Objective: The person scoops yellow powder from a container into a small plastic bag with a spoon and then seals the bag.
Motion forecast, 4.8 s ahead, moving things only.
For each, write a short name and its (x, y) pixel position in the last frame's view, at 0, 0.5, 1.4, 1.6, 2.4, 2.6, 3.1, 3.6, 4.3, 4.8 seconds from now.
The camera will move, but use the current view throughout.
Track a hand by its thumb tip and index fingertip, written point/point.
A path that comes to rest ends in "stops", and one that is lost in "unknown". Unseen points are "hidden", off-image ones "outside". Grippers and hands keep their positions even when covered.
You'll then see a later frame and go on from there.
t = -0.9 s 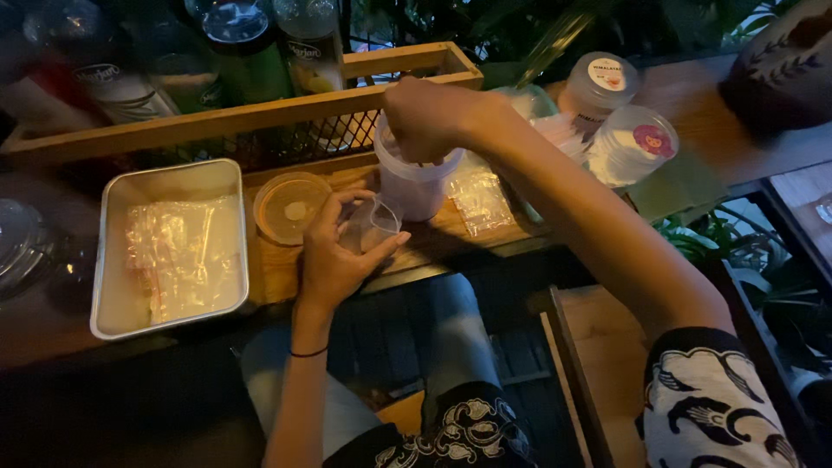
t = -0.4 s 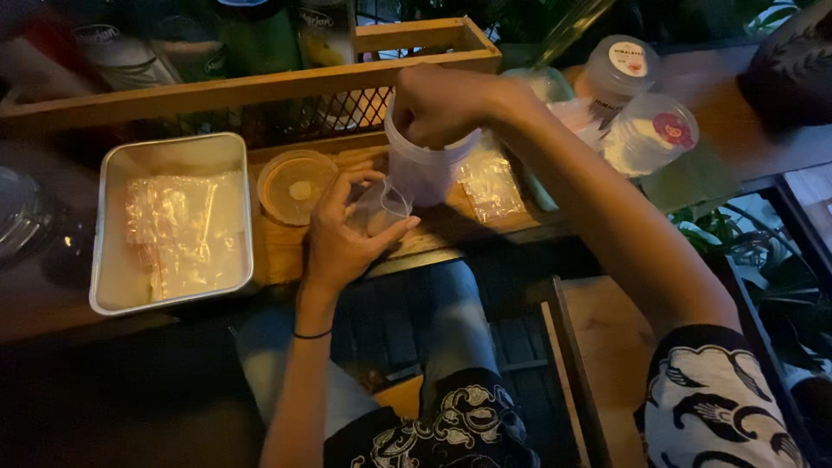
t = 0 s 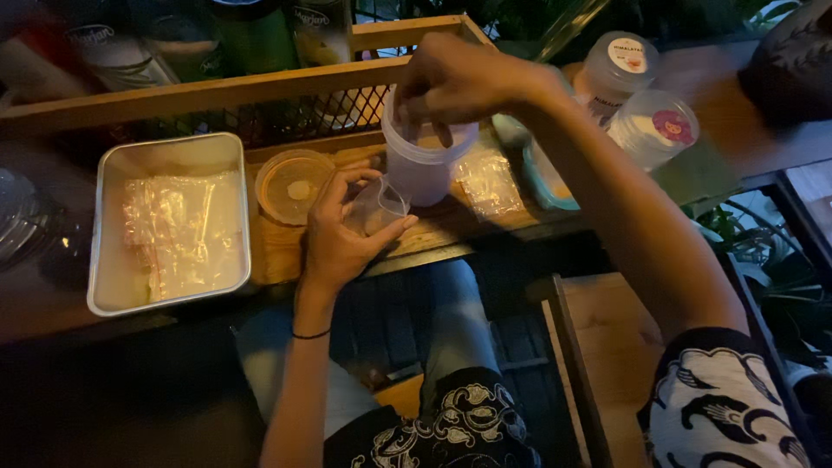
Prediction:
small clear plastic bag: (377, 209) (377, 211) (385, 214) (387, 217) (378, 221) (381, 219) (379, 212) (364, 204) (314, 204) (324, 206)
small metal spoon: (408, 124) (432, 86) (471, 138) (471, 160) (427, 204) (421, 207) (418, 216) (425, 185) (444, 187) (436, 199)
left hand: (413, 219)/(381, 177) (413, 224)/(381, 178) (420, 232)/(393, 185) (420, 240)/(397, 191) (418, 238)/(396, 188) (418, 240)/(394, 185) (416, 233)/(392, 181) (384, 198)/(376, 173) (270, 183)/(328, 163) (283, 183)/(330, 159)
right hand: (402, 117)/(403, 125) (440, 51)/(432, 62) (508, 100)/(499, 104) (513, 125)/(499, 124) (454, 200)/(445, 188) (443, 206)/(432, 196) (421, 221)/(413, 213) (472, 188)/(463, 177) (488, 193)/(479, 184) (475, 202)/(469, 193)

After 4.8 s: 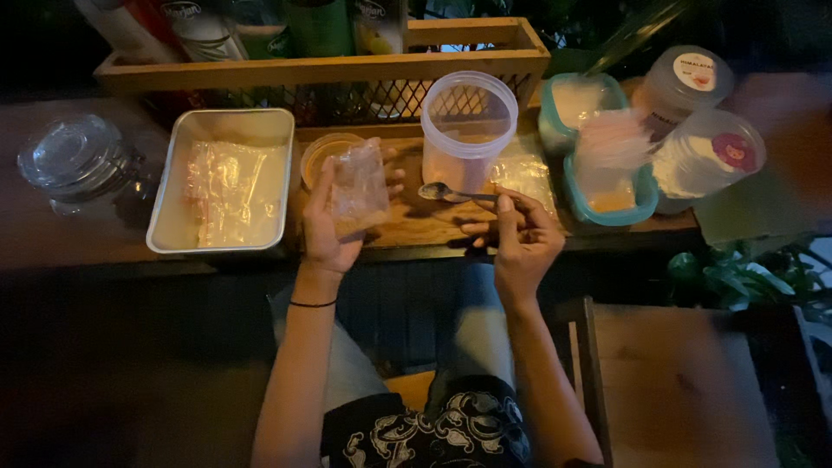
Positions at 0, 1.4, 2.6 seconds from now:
small clear plastic bag: (359, 187) (377, 192) (390, 205)
small metal spoon: (465, 195) hidden (457, 148)
left hand: (325, 160)/(371, 144) (371, 180)/(379, 148) (425, 221)/(389, 158)
right hand: (504, 202)/(500, 193) (455, 120)/(467, 135) (494, 112)/(482, 114)

